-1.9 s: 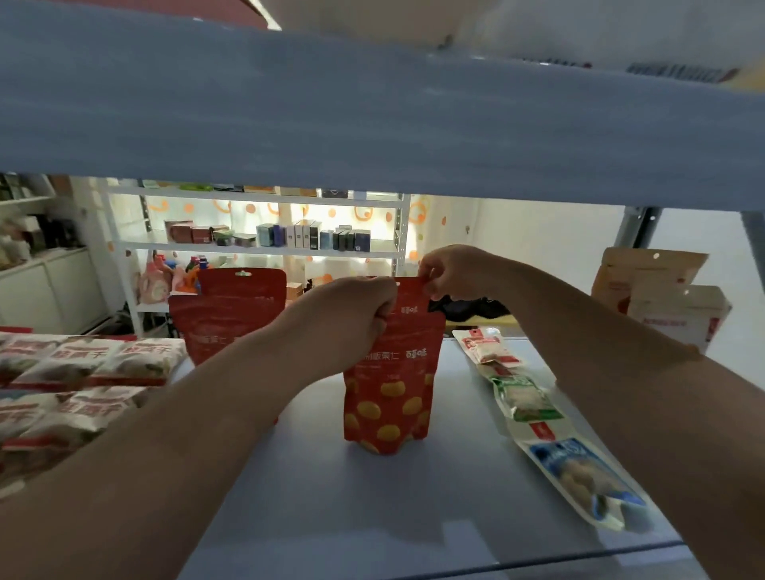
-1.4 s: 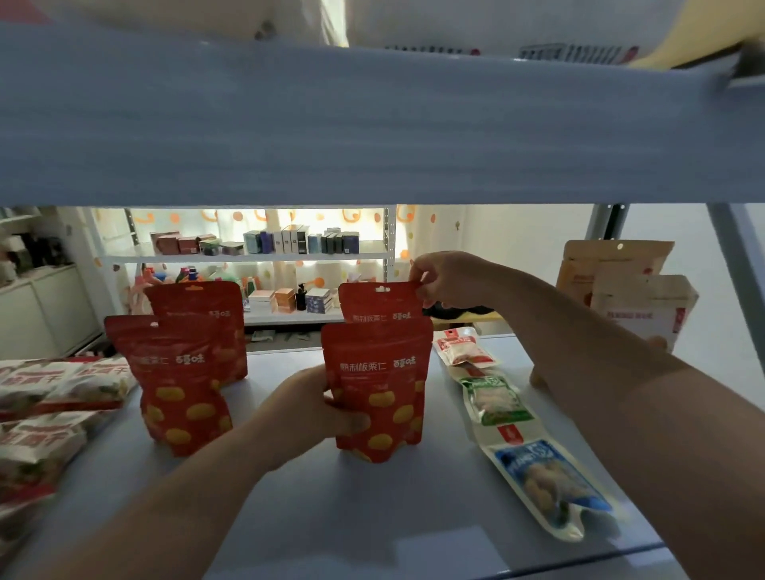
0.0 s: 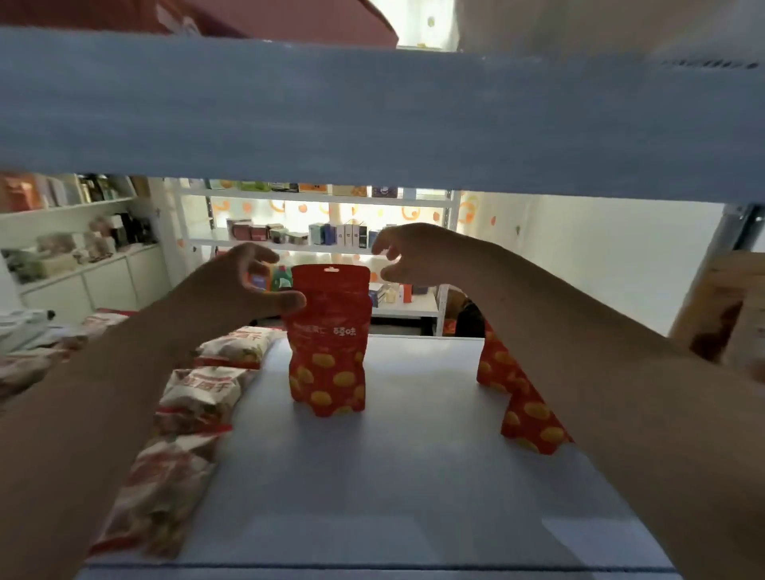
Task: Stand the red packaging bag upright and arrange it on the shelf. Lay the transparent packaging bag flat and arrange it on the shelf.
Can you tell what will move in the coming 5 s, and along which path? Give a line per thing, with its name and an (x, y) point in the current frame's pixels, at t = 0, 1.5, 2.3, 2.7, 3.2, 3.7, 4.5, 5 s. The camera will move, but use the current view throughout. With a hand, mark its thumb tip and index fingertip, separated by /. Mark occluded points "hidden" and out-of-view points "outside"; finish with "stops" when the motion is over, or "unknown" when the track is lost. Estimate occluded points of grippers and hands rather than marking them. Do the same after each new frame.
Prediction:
red stand-up chestnut pouch: (327, 356) (427, 378) (421, 375) stops
red stand-up chestnut pouch: (331, 287) (412, 304) (414, 303) (404, 316) stops
clear dried longan bag with red edges: (239, 346) (239, 346) (239, 346) (239, 346) (239, 346) (239, 346) (294, 343) (333, 342)
clear dried longan bag with red edges: (201, 398) (201, 398) (201, 398) (201, 398) (201, 398) (201, 398) (265, 395) (311, 394)
clear dried longan bag with red edges: (159, 493) (159, 493) (159, 493) (159, 493) (159, 493) (159, 493) (242, 499) (303, 497)
left hand: (315, 296)/(285, 262) (421, 420)/(412, 385) (410, 414)/(400, 377) (385, 427)/(370, 387) (326, 548)/(326, 500) (135, 388)/(163, 372) (291, 362)/(302, 334) (334, 366)/(339, 334)
right hand: (381, 270)/(373, 249) (442, 294)/(437, 287) (452, 285)/(440, 271) (457, 422)/(444, 394) (356, 538)/(352, 487) (163, 482)/(195, 412) (210, 438)/(244, 384) (269, 443)/(298, 386)

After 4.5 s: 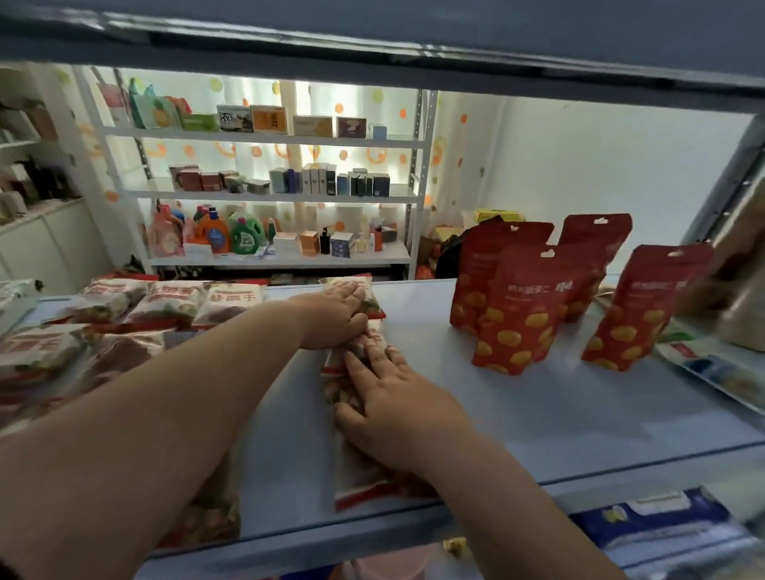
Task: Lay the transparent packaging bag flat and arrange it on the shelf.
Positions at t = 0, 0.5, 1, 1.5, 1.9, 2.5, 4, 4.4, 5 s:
clear dried longan bag with red edges: (351, 294) (385, 290) (403, 294) (393, 292) stops
clear dried longan bag with red edges: (356, 348) (405, 342) (416, 341) (417, 346) (422, 349) (416, 344) stops
clear dried longan bag with red edges: (371, 448) (427, 438) (444, 440) (430, 440) (423, 439) (427, 438) (460, 421) stops
clear dried longan bag with red edges: (229, 304) (229, 304) (229, 304) (229, 304) (229, 304) (229, 304) (294, 303) (332, 303) (324, 301)
clear dried longan bag with red edges: (212, 361) (212, 361) (212, 361) (212, 361) (212, 361) hidden (265, 353) (307, 352) (319, 340)
left hand: (366, 313)/(363, 284) (408, 313)/(398, 281) (415, 308)/(427, 289) (421, 339)/(417, 322) (424, 346)/(426, 329) (328, 367)/(330, 338) (280, 293)/(300, 284) (316, 296)/(336, 287) (282, 294)/(302, 278)
right hand: (337, 396)/(344, 339) (396, 393)/(397, 335) (409, 389)/(411, 330) (412, 428)/(416, 369) (404, 432)/(414, 373) (404, 459)/(393, 374) (264, 364)/(254, 332) (319, 369)/(297, 336) (273, 379)/(263, 330)

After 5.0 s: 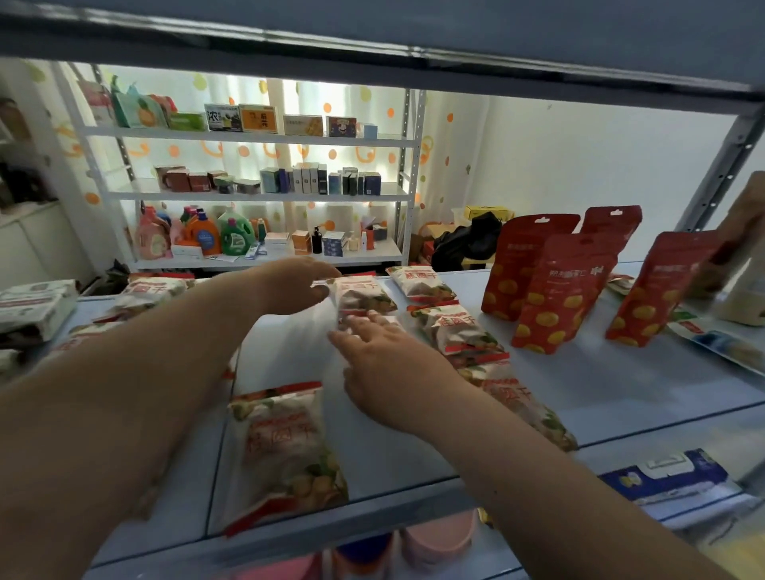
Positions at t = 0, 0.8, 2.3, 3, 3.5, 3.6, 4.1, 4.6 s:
clear dried longan bag with red edges: (282, 454) (364, 430) (388, 429) (430, 407) stops
clear dried longan bag with red edges: (217, 296) (217, 296) (217, 296) (207, 300) (253, 301) (266, 300) (297, 300) (283, 303)
clear dried longan bag with red edges: (215, 358) (215, 358) hidden (198, 359) (219, 347) (231, 344) (265, 347) (257, 355)
left hand: (327, 288)/(342, 272) (262, 340)/(272, 321) (290, 339)/(294, 313) (163, 293)/(181, 278) (237, 292)/(253, 282) (257, 293)/(271, 280) (287, 296)/(294, 289) (276, 298)/(287, 278)
right hand: (345, 363)/(328, 319) (355, 466)/(354, 396) (388, 448)/(375, 378) (205, 351)/(197, 328) (216, 357)/(232, 315) (233, 356)/(245, 313) (271, 351)/(286, 318) (256, 360)/(272, 338)

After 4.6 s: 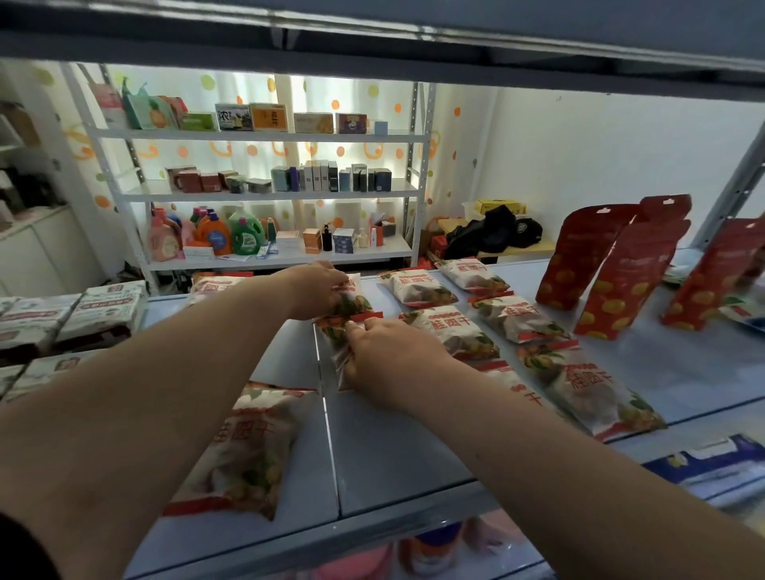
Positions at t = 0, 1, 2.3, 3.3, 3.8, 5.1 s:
clear dried longan bag with red edges: (349, 347) (377, 354) (373, 356) hidden hidden (360, 354)
clear dried longan bag with red edges: (239, 452) (366, 470) (404, 435) hidden hidden (404, 455)
clear dried longan bag with red edges: (216, 286) (216, 286) (216, 286) (207, 296) (242, 294) (251, 301)
clear dried longan bag with red edges: (185, 356) (185, 356) (185, 356) (174, 350) (201, 347) (261, 357)
clear dried longan bag with red edges: (138, 470) (138, 470) (138, 470) (145, 466) (189, 470) (218, 478)
left hand: (343, 292)/(349, 273) (313, 398)/(326, 365) (350, 368)/(363, 359) (204, 383)/(190, 337) (250, 398)/(235, 351) (230, 470)/(247, 429)
right hand: (346, 352)/(352, 330) (355, 520)/(353, 452) (400, 484)/(392, 425) (211, 310)/(189, 283) (256, 296)/(223, 297) (242, 354)/(237, 335)

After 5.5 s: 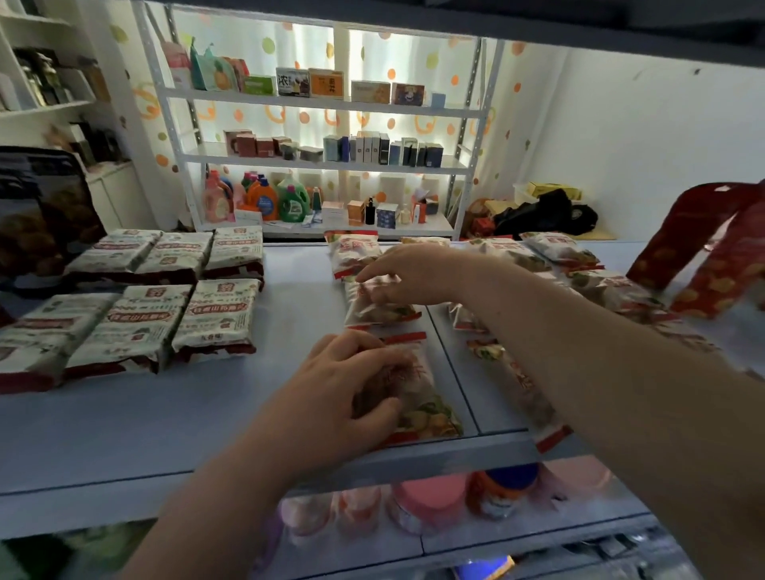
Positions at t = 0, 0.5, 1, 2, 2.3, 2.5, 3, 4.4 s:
clear dried longan bag with red edges: (522, 392) (528, 389) (527, 389) (560, 396) (502, 394) (510, 390) (504, 377) (523, 370)
clear dried longan bag with red edges: (404, 390) (424, 395) (423, 403) (407, 414) (406, 401) (411, 389) (401, 379) (389, 383)
left hand: (400, 403)/(412, 350) (412, 414)/(423, 362) (409, 406)/(420, 367) (249, 383)/(247, 338) (387, 416)/(386, 347) (413, 420)/(413, 351) (404, 402)/(408, 347) (422, 321)/(405, 286)
right hand: (368, 293)/(355, 278) (509, 390)/(487, 342) (494, 395)/(481, 338) (351, 366)/(336, 330) (467, 350)/(437, 331) (518, 367)/(488, 343) (505, 355)/(485, 330) (426, 260)/(421, 244)

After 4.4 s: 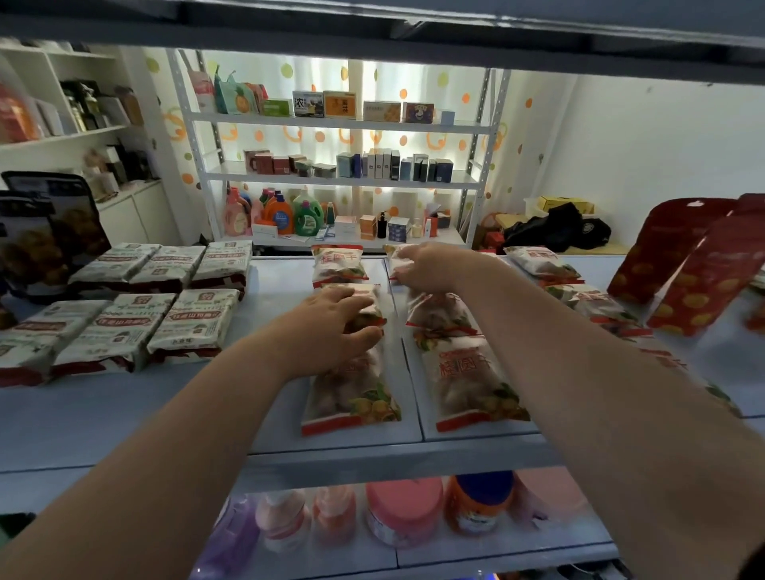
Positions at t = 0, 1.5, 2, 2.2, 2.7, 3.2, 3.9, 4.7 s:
clear dried longan bag with red edges: (658, 373) (658, 373) (658, 373) (658, 373) hidden hidden hidden (626, 362)
clear dried longan bag with red edges: (350, 389) (348, 380) (348, 379) (350, 380) (353, 381) (352, 381) (341, 378) (330, 375)
left hand: (379, 330)/(373, 297) (374, 410)/(382, 365) (373, 404)/(380, 362) (375, 403)/(384, 366) (373, 403)/(388, 362) (372, 405)/(387, 364) (360, 402)/(376, 361) (353, 392)/(362, 355)
right hand: (396, 273)/(396, 258) (574, 386)/(558, 353) (536, 361)/(532, 312) (499, 345)/(506, 301) (477, 286)/(482, 271) (493, 302)/(488, 287) (549, 323)/(551, 293) (615, 351)/(617, 322)

